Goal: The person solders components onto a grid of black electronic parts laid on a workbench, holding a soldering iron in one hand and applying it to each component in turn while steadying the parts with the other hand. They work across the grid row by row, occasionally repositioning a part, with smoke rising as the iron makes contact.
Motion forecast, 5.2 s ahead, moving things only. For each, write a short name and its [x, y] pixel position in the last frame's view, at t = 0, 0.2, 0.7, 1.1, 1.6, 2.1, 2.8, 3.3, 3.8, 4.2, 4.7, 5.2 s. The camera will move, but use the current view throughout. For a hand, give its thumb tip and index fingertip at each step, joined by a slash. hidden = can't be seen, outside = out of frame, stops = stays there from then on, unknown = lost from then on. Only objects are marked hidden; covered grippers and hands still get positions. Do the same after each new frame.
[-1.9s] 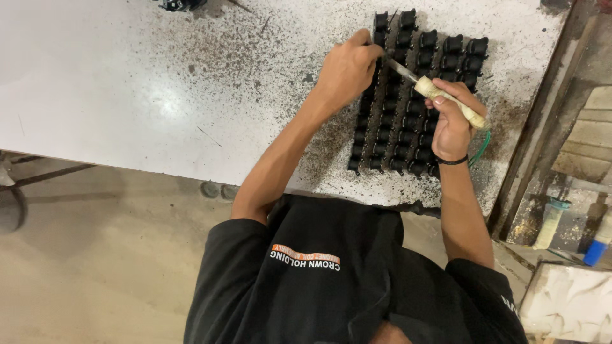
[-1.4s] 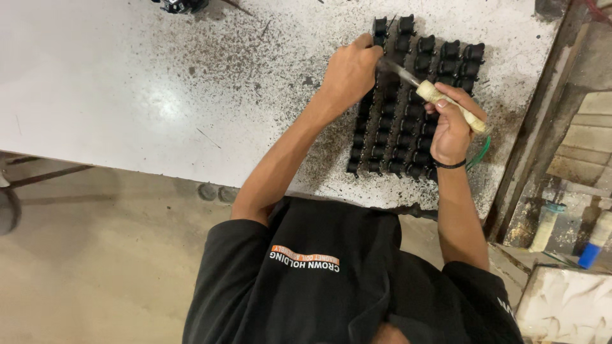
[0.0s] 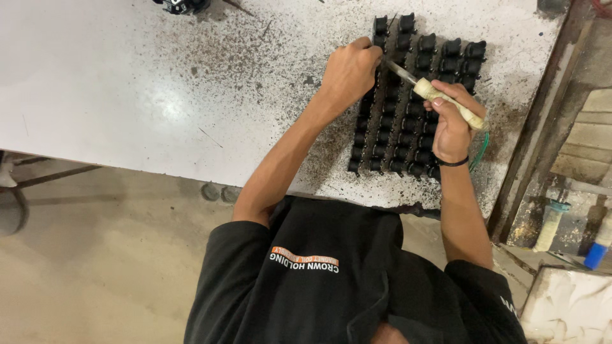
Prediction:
soldering iron with cream handle: [431, 92] [486, 79] [473, 59] [470, 56] [470, 56] [470, 57] [483, 73] [467, 74] [467, 75] [467, 74] [491, 79] [456, 98]
thin solder wire: hidden [396, 46] [408, 31] [418, 20] [418, 19] [417, 19] [411, 23] [414, 34] [414, 33] [413, 33] [412, 32] [408, 55]
left hand: [376, 55]/[378, 53] [387, 36]/[391, 42] unknown
right hand: [442, 95]/[441, 81] [508, 79]/[490, 64] [481, 52]/[480, 37] [478, 50]/[477, 35] [481, 47]/[476, 32] [485, 47]/[479, 32] [494, 67]/[491, 49] [473, 73]/[469, 59] [481, 71]/[476, 58] [480, 70]/[475, 58] [497, 81]/[491, 65] [466, 99]/[463, 86]

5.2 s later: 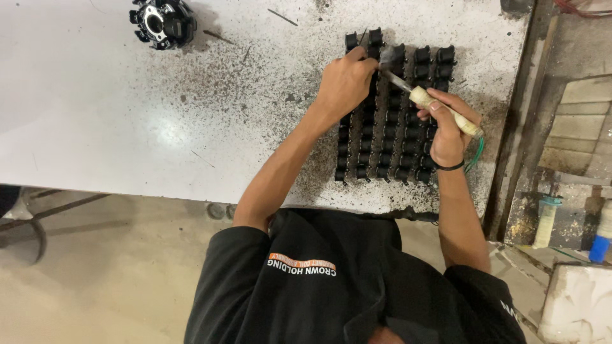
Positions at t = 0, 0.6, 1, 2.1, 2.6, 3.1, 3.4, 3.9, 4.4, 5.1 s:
soldering iron with cream handle: [427, 101] [428, 98] [429, 97] [433, 121] [426, 115] [427, 116] [434, 114] [439, 129] [428, 131] [438, 131]
thin solder wire: [379, 65] hidden hidden [372, 77] hidden hidden hidden [368, 88] [370, 94] [374, 101]
left hand: [369, 69]/[373, 65] [371, 68]/[374, 67] [366, 69]/[372, 67] [360, 80]/[367, 71] [368, 86]/[371, 85] [369, 90]/[375, 84] [368, 88]/[372, 85] [362, 92]/[363, 87] [368, 108]/[373, 100] [366, 106]/[371, 101]
right hand: [436, 101]/[432, 89] [439, 98]/[433, 87] [441, 98]/[435, 87] [446, 121]/[444, 109] [437, 118]/[431, 107] [441, 118]/[435, 108] [442, 118]/[436, 107] [455, 131]/[451, 120] [439, 135]/[432, 123] [446, 136]/[443, 123]

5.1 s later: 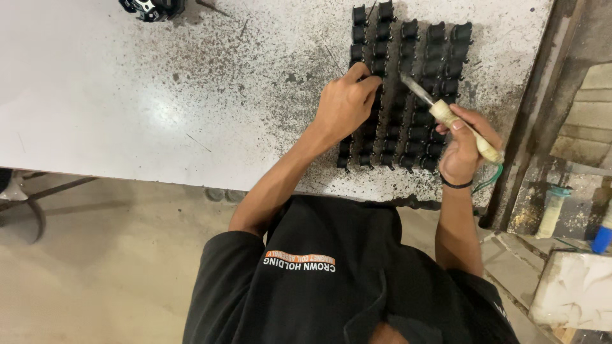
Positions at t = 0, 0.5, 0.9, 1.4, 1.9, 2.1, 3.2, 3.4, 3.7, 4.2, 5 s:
soldering iron with cream handle: [447, 117] [430, 120] [436, 119] [430, 121] [444, 120] [434, 136] [431, 125] [433, 126] [426, 130] [429, 155] [425, 153]
thin solder wire: [381, 83] hidden hidden hidden hidden [382, 91] hidden hidden hidden [374, 93] [378, 115]
left hand: [372, 88]/[377, 83] [374, 83]/[377, 80] [372, 86]/[375, 82] [375, 82]/[378, 80] [377, 84]/[378, 74] [369, 98]/[376, 89] [374, 97]/[381, 91] [373, 97]/[379, 93] [374, 95]/[379, 90] [350, 107]/[364, 93] [365, 123]/[373, 115]
right hand: [455, 123]/[453, 109] [438, 123]/[438, 111] [441, 125]/[442, 111] [433, 127]/[436, 113] [448, 128]/[448, 114] [447, 140]/[445, 127] [442, 129]/[439, 116] [443, 132]/[441, 119] [435, 131]/[434, 119] [440, 160]/[438, 148] [436, 160]/[431, 147]

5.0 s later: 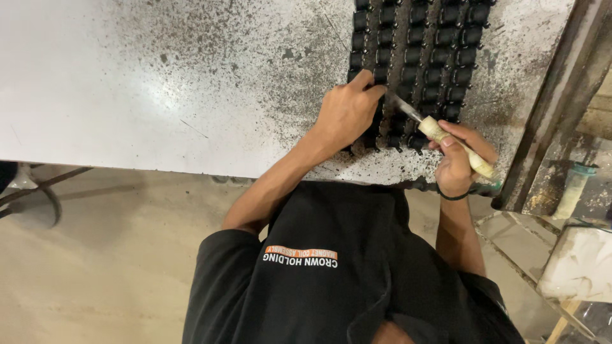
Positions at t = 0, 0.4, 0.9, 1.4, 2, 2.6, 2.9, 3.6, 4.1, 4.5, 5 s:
soldering iron with cream handle: [437, 133] [439, 133] [438, 139] [431, 154] [427, 153] [419, 154] [461, 156] [450, 171] [410, 183] [410, 177] [406, 181]
thin solder wire: [386, 92] [385, 97] [383, 103] [381, 110] hidden hidden hidden hidden [363, 130] stops
left hand: [371, 101]/[381, 93] [374, 102]/[383, 90] [375, 97]/[380, 88] [372, 119]/[377, 109] [371, 119]/[377, 109] [366, 115]/[371, 108] [273, 124]/[290, 112] [303, 106]/[309, 99] [348, 138]/[358, 128] [354, 139]/[363, 129] [355, 140]/[364, 129]
right hand: [449, 140]/[444, 126] [446, 142]/[444, 126] [454, 147]/[452, 131] [443, 161]/[439, 146] [439, 158]/[436, 144] [426, 158]/[427, 144] [466, 161]/[464, 147] [478, 186]/[455, 162] [412, 187]/[414, 176] [414, 180]/[412, 167] [414, 183]/[414, 170]

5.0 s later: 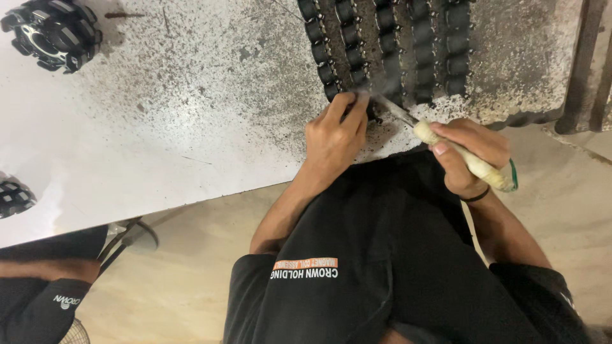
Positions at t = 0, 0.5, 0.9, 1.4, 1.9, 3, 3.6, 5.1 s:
soldering iron with cream handle: [436, 140] [442, 136] [475, 144] [439, 156] [447, 157] [475, 151] [481, 138] [476, 129]
thin solder wire: [364, 104] [362, 107] [360, 109] [372, 119] [373, 117] [405, 104] hidden hidden
left hand: [361, 111]/[366, 96] [358, 106]/[362, 96] [355, 117]/[357, 108] [364, 132]/[369, 116] [362, 130]/[369, 115] [387, 117]/[402, 97] [387, 126]/[399, 104] [382, 98]/[403, 72]
right hand: [447, 140]/[443, 123] [440, 143]/[439, 127] [476, 150]/[475, 132] [448, 158]/[446, 145] [447, 161]/[449, 150] [488, 152]/[485, 141] [499, 141]/[489, 132] [486, 132]/[485, 120]

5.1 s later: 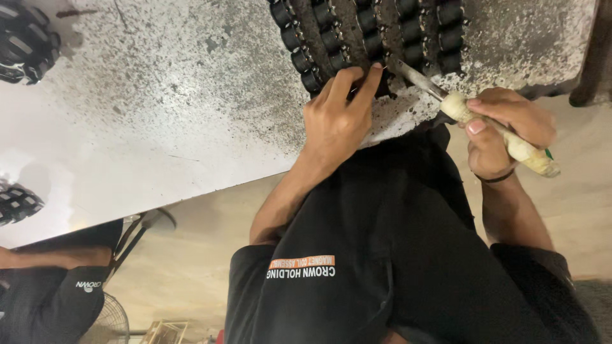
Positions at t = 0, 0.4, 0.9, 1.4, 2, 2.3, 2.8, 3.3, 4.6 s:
soldering iron with cream handle: [468, 115] [475, 103] [479, 108] [498, 107] [475, 83] [494, 64] [488, 72] [480, 79] [499, 38]
left hand: [362, 87]/[381, 58] [372, 90]/[382, 64] [374, 79]/[379, 64] [377, 81]/[378, 67] [366, 61]/[378, 32] [376, 59]/[382, 34] [379, 56]/[381, 33] [379, 53]/[382, 30] [374, 24]/[379, 4]
right hand: [479, 119]/[478, 104] [494, 107]/[488, 94] [487, 116]/[488, 101] [505, 112]/[506, 98] [488, 86]/[490, 74] [514, 69]/[505, 57] [514, 77]/[513, 61] [503, 80]/[504, 68] [530, 36]/[520, 23]

